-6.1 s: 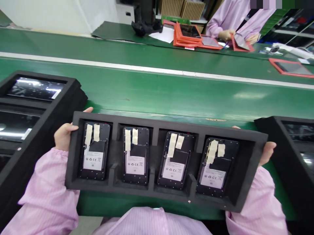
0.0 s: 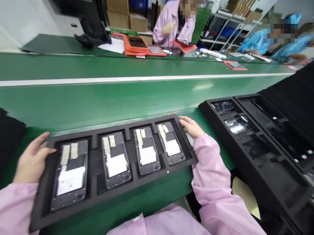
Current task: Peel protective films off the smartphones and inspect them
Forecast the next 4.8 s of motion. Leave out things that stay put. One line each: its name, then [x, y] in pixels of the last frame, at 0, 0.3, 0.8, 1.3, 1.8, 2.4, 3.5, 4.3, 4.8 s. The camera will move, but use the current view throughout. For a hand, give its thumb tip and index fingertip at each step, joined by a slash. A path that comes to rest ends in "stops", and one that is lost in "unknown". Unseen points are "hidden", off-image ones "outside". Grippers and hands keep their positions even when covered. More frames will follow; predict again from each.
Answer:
black foam tray: [125, 162] [135, 154] stops
black smartphone with tape strips: [71, 173] [86, 170] [87, 169] [75, 173] [56, 186] [60, 181] [116, 161] [116, 159] [121, 168]
black smartphone with tape strips: [116, 159] [125, 156] [125, 156] [125, 156] [125, 156] [120, 157] [120, 161] [120, 157] [127, 162]
black smartphone with tape strips: [147, 149] [153, 146] [153, 146] [153, 147] [152, 145] [123, 153] [126, 158] [126, 155] [130, 160]
black smartphone with tape strips: [170, 142] [176, 138] [177, 136] [154, 142] [155, 140] [127, 150] [132, 156] [130, 153] [132, 158]
left hand: [59, 146]/[51, 132] [75, 146]/[80, 138] [85, 146]/[87, 141] [64, 146]/[68, 142] [36, 174]/[78, 153] [37, 165]/[80, 142] [114, 126]/[121, 125] [100, 130]/[102, 122] [138, 175]/[158, 189]
right hand: [183, 116]/[181, 114] [174, 133]/[177, 125] [167, 135]/[176, 122] [144, 144]/[155, 127] [139, 140]/[150, 121] [111, 155]/[126, 129] [114, 162]/[127, 118] [110, 162]/[113, 131] unknown

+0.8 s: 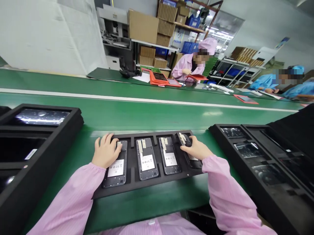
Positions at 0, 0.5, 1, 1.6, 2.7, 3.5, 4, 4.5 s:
black smartphone with tape strips: [116, 163] [113, 162] [112, 162] [112, 161] [144, 158] [144, 156] [150, 161] [141, 150]
black smartphone with tape strips: [147, 158] [147, 158] [147, 158] [143, 158] [148, 157] [148, 155] [153, 160] [145, 149]
black smartphone with tape strips: [169, 154] [168, 156] [169, 153] [145, 156] [152, 157] [152, 154] [155, 158] [149, 148]
black smartphone with tape strips: [189, 149] [169, 152] [171, 149] [148, 153] [156, 156] [155, 154] [158, 156] [153, 147]
left hand: [120, 144]/[119, 141] [112, 140]/[112, 139] [106, 151]/[125, 144] [106, 146]/[125, 138] [148, 131]/[150, 133] [137, 133]/[136, 129] [161, 170]/[178, 179] [156, 163]/[132, 126]
right hand: [181, 147]/[188, 138] [162, 152]/[171, 139] [160, 147]/[168, 134] [137, 155]/[149, 137] [146, 156]/[153, 129] [144, 156]/[143, 136] unknown

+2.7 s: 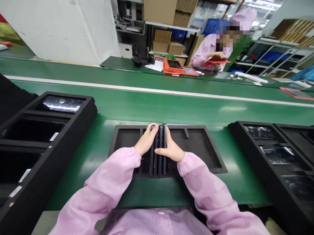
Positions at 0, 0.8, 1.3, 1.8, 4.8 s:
black smartphone with tape strips: [152, 151] [152, 149] [158, 156] [149, 144] [155, 154]
black smartphone with tape strips: [156, 151] [156, 149] [161, 154] [153, 143] [158, 156]
black smartphone with tape strips: [160, 151] [160, 149] [164, 153] [158, 143] [162, 156]
black smartphone with tape strips: [164, 151] [164, 149] [167, 151] [162, 142] [166, 154]
left hand: [158, 125]/[159, 126] [146, 126]/[145, 121] [169, 166]/[188, 179] [164, 160]/[140, 117] [166, 171]/[165, 135]
right hand: [154, 150]/[164, 122] [152, 150]/[152, 129] unknown

